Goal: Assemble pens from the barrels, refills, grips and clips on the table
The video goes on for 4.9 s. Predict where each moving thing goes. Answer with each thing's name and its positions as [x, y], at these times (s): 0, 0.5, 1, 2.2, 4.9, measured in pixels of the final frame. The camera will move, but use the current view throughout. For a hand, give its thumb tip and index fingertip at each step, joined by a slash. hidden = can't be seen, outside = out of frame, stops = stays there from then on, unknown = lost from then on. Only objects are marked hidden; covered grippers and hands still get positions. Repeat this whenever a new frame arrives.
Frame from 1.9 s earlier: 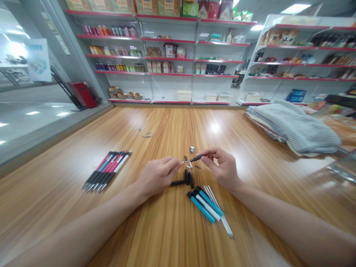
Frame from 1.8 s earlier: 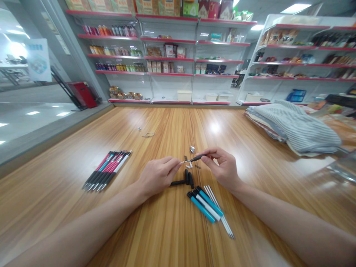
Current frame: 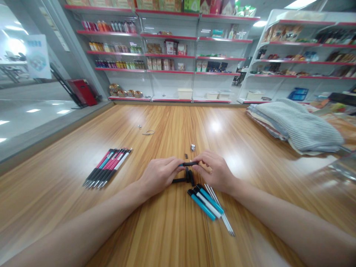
right hand: [195, 167]/[194, 165] [195, 169]/[194, 166] [195, 170]/[193, 166] [194, 170]/[195, 171] [198, 168]/[207, 176]

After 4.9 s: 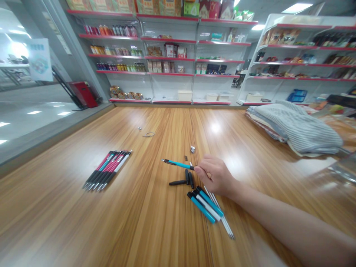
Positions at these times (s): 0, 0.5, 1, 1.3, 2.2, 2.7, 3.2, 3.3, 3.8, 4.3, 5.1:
black pen grip: [192, 168] [194, 167] [195, 166] [195, 166] [182, 157] stops

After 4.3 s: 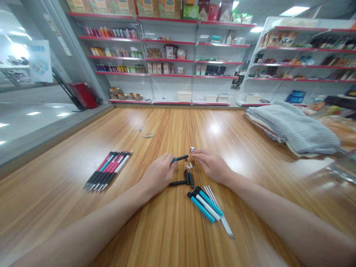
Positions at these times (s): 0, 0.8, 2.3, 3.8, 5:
silver pen tip: [192, 153] [198, 155] [193, 160] stops
left hand: [176, 163]/[175, 166] [176, 163]/[177, 166] [170, 160]/[176, 162] [173, 162]/[175, 163] [179, 165]/[183, 162]
right hand: [200, 159]/[191, 155] [205, 160]/[197, 156] [201, 162]/[197, 161] [198, 162]/[194, 161] [198, 163]/[192, 159]

